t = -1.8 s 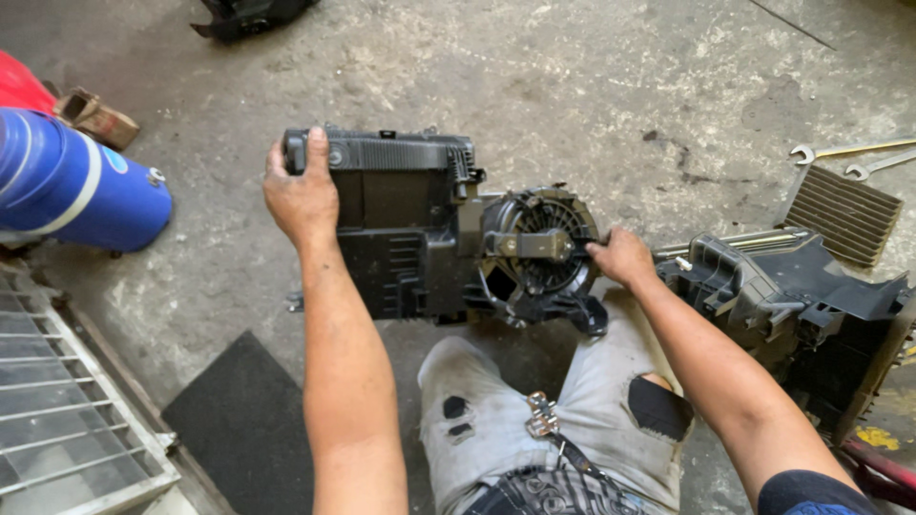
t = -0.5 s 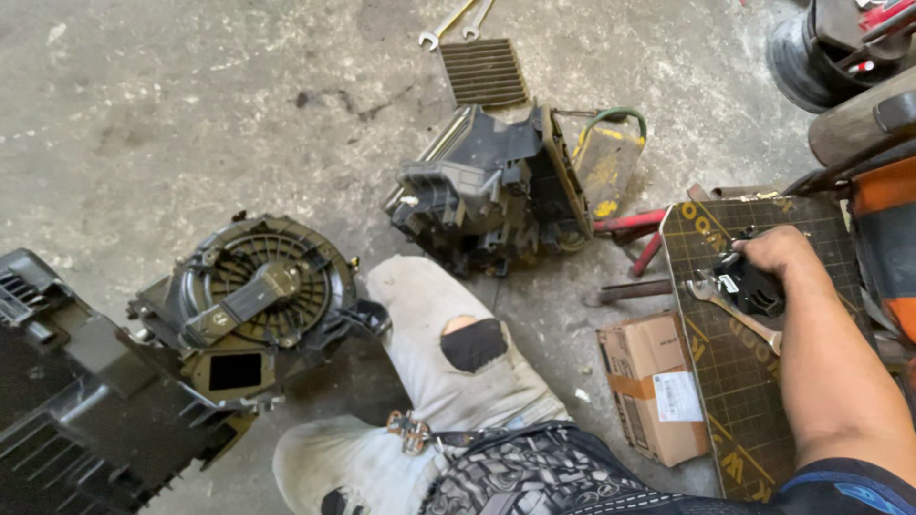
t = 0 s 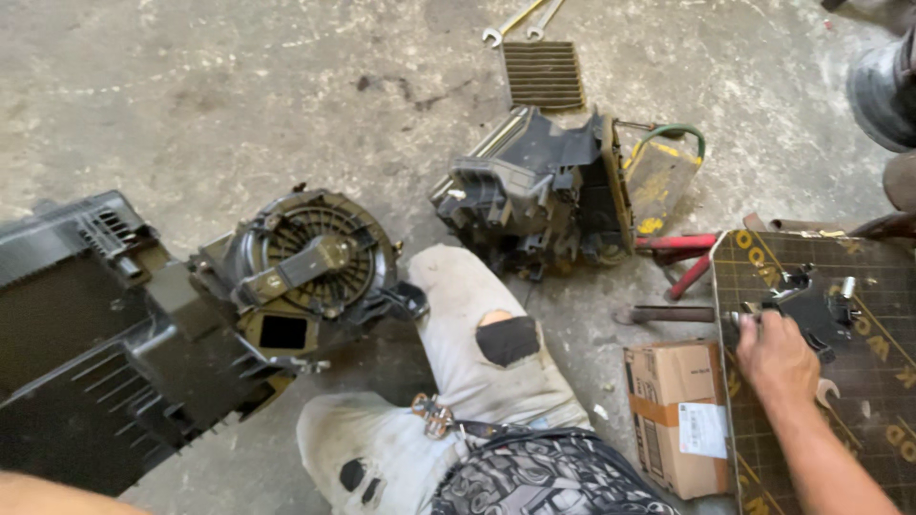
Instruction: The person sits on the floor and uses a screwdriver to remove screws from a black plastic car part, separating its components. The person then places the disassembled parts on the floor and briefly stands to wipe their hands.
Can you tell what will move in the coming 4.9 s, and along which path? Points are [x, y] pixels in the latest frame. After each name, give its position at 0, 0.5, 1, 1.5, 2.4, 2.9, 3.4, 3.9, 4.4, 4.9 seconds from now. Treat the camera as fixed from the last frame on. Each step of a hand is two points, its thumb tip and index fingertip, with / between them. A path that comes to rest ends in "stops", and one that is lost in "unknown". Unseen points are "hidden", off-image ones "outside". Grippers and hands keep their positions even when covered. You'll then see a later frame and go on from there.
black plastic blower housing: hidden hidden [159, 328] [163, 327] [160, 304] outside [215, 292] [249, 291] [244, 304] [233, 314]
round blower motor with fan: hidden hidden [313, 245] [363, 119] [368, 191] [370, 205] stops
right hand: [747, 322]/[763, 329] [567, 256]/[575, 232] [325, 274]/[297, 224] [369, 142]/[379, 98] [352, 190]/[356, 158] [364, 171]/[366, 146] [366, 243]/[368, 228] [338, 303]/[320, 279] [313, 360]/[325, 340] [287, 374]/[268, 365]

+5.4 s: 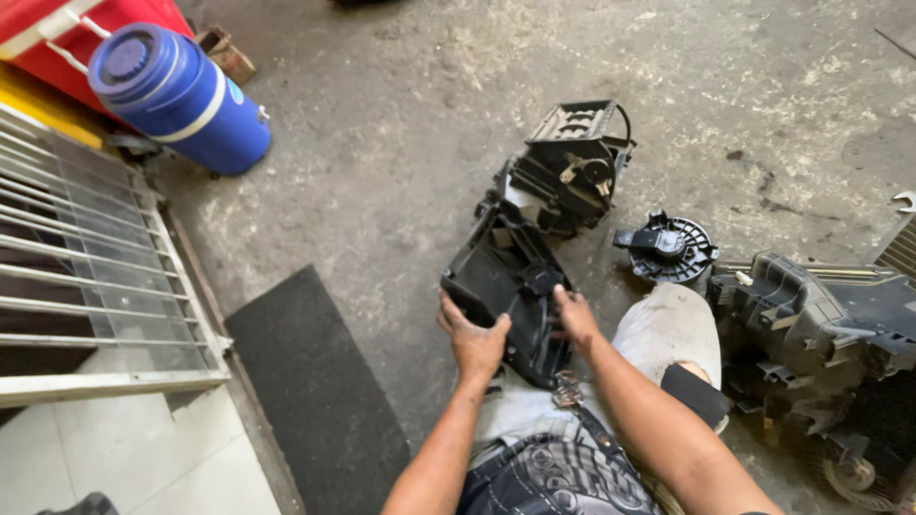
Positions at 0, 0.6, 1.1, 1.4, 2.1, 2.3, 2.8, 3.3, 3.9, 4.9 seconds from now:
black plastic blower housing: [532, 232] [529, 237] [532, 234] [495, 210] [606, 155] [612, 161] stops
black plastic evaporator housing: [816, 351] [816, 351] [816, 351] [816, 351] [816, 351] [816, 351] [837, 363] [836, 359] [838, 378] [819, 447]
left hand: [505, 315]/[437, 290] [502, 319]/[436, 295] [489, 315]/[429, 279] [408, 253]/[376, 212] [554, 194]/[512, 156] [646, 279]/[636, 236] [554, 301]/[553, 282] [514, 313]/[513, 301] [583, 312]/[584, 298] [780, 389]/[741, 341]
right hand: [551, 277]/[553, 284] [508, 254]/[507, 273] [595, 200]/[630, 169] [545, 243]/[557, 215] [689, 396]/[696, 383] [767, 467]/[777, 464] [900, 376]/outside [908, 385]/outside outside outside

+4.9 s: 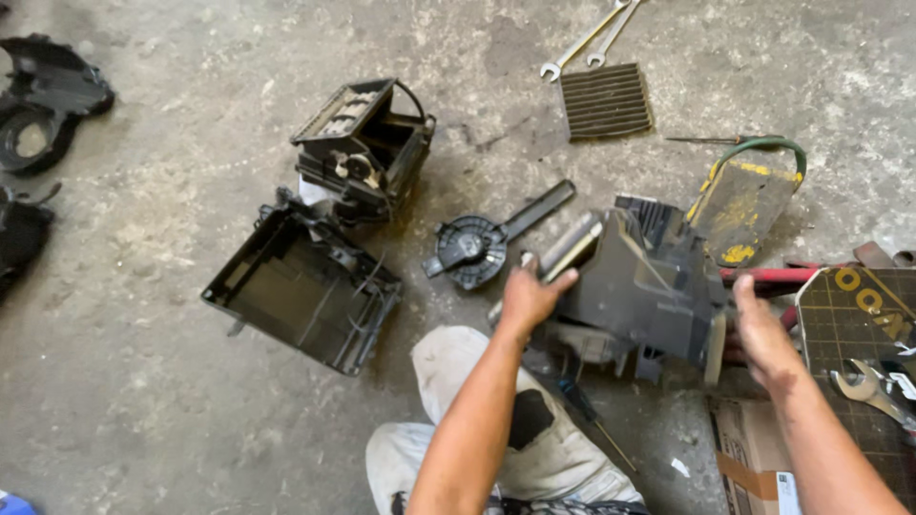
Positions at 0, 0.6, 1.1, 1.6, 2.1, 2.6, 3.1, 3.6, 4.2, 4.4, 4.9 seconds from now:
black plastic evaporator housing: [630, 286] [636, 297] [585, 185] [550, 170] [561, 166] [597, 152] [598, 209] [598, 196] [594, 207] [592, 212] [593, 186]
left hand: [577, 273]/[534, 255] [566, 287]/[535, 271] [525, 240]/[549, 237] [513, 226]/[511, 223] [525, 222]/[521, 213] [541, 193]/[519, 163] [561, 268]/[534, 233] [542, 275]/[522, 255] [499, 341]/[489, 316] [476, 348]/[464, 333] [465, 304]/[456, 282]
right hand: [745, 278]/[717, 293] [714, 268]/[693, 279] [603, 233]/[628, 151] [584, 192]/[601, 125] [580, 173]/[610, 133] [599, 169]/[655, 154] [613, 229]/[626, 248] [590, 238]/[585, 246] [572, 262]/[574, 260] [557, 263]/[568, 241] [431, 321]/[434, 283]

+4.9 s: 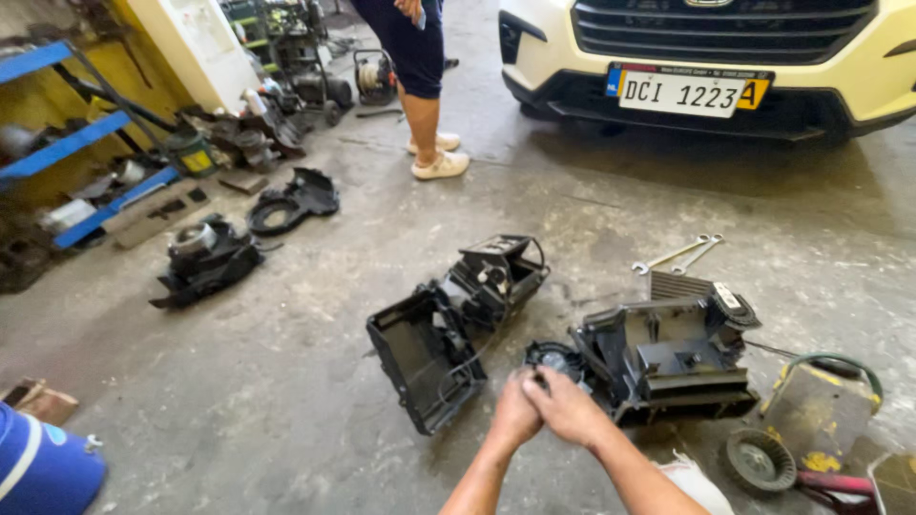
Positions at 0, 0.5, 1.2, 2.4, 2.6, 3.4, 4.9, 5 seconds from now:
left hand: [553, 386]/[548, 369] [445, 448]/[438, 441] [588, 399]/[557, 377] [380, 239]/[390, 226] [413, 239]/[421, 216] [533, 58]/[527, 63] [702, 18]/[700, 30] [710, 23]/[705, 38]
right hand: [524, 387]/[531, 366] [497, 409]/[508, 372] [688, 347]/[696, 334] [484, 274]/[506, 276] [474, 245]/[490, 250] [658, 138]/[659, 157] outside outside

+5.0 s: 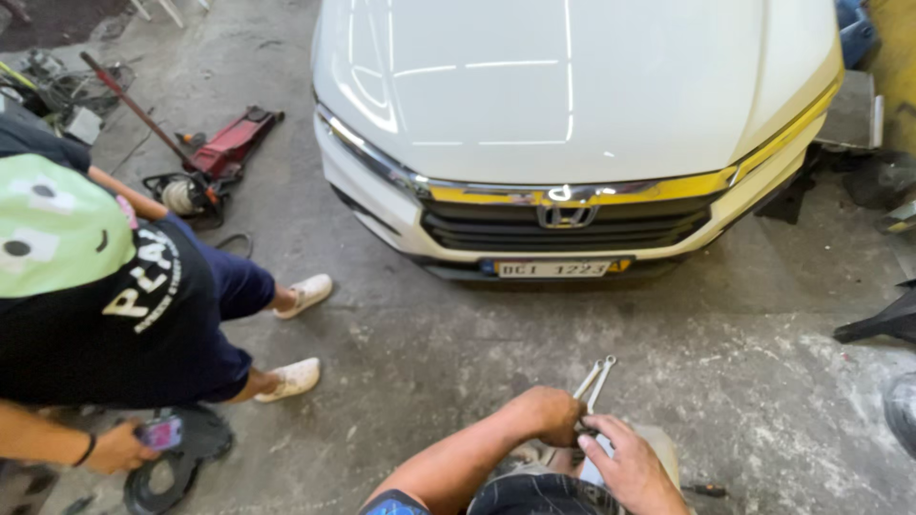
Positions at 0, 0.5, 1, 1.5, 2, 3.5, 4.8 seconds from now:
left hand: [578, 442]/[575, 421] [680, 375]/[668, 352] [903, 326]/[877, 304] [839, 244]/[802, 230] [831, 309]/[801, 327] outside outside
right hand: [586, 440]/[588, 420] [704, 374]/[699, 357] [902, 329]/[889, 317] [824, 259]/[802, 246] [842, 259]/[806, 259] outside outside

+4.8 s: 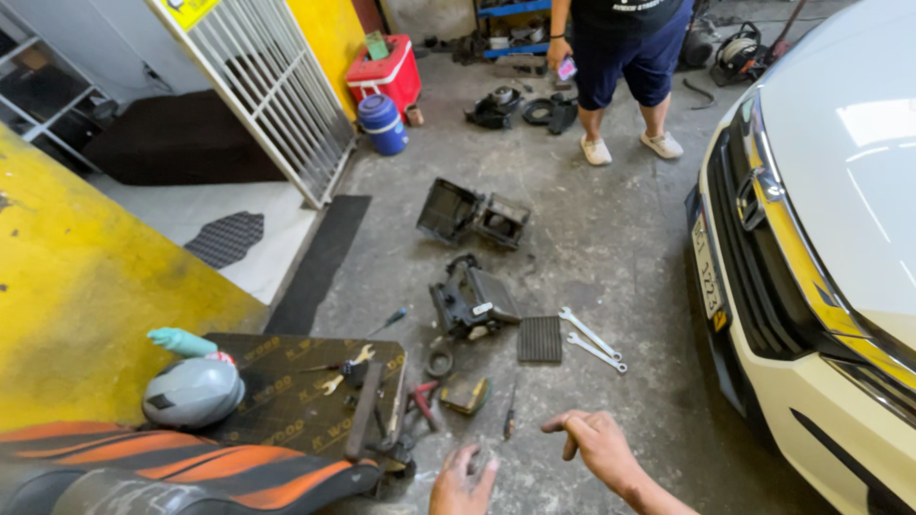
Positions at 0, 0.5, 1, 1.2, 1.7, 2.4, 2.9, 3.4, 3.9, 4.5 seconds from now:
left hand: [493, 463]/[475, 443] [577, 454]/[561, 436] [581, 439]/[562, 419] [580, 434]/[556, 408] [604, 436]/[551, 385] [594, 433]/[538, 380] [586, 432]/[536, 384] [596, 437]/[551, 391] [613, 442]/[574, 395] [610, 424]/[579, 383]
right hand: [570, 422]/[551, 431] [650, 416]/[638, 437] [635, 422]/[623, 432] [626, 439]/[621, 436] [593, 472]/[590, 468] [602, 443]/[593, 437] [594, 439]/[591, 437] [606, 442]/[608, 440] [627, 438]/[623, 426] [617, 433]/[614, 424]

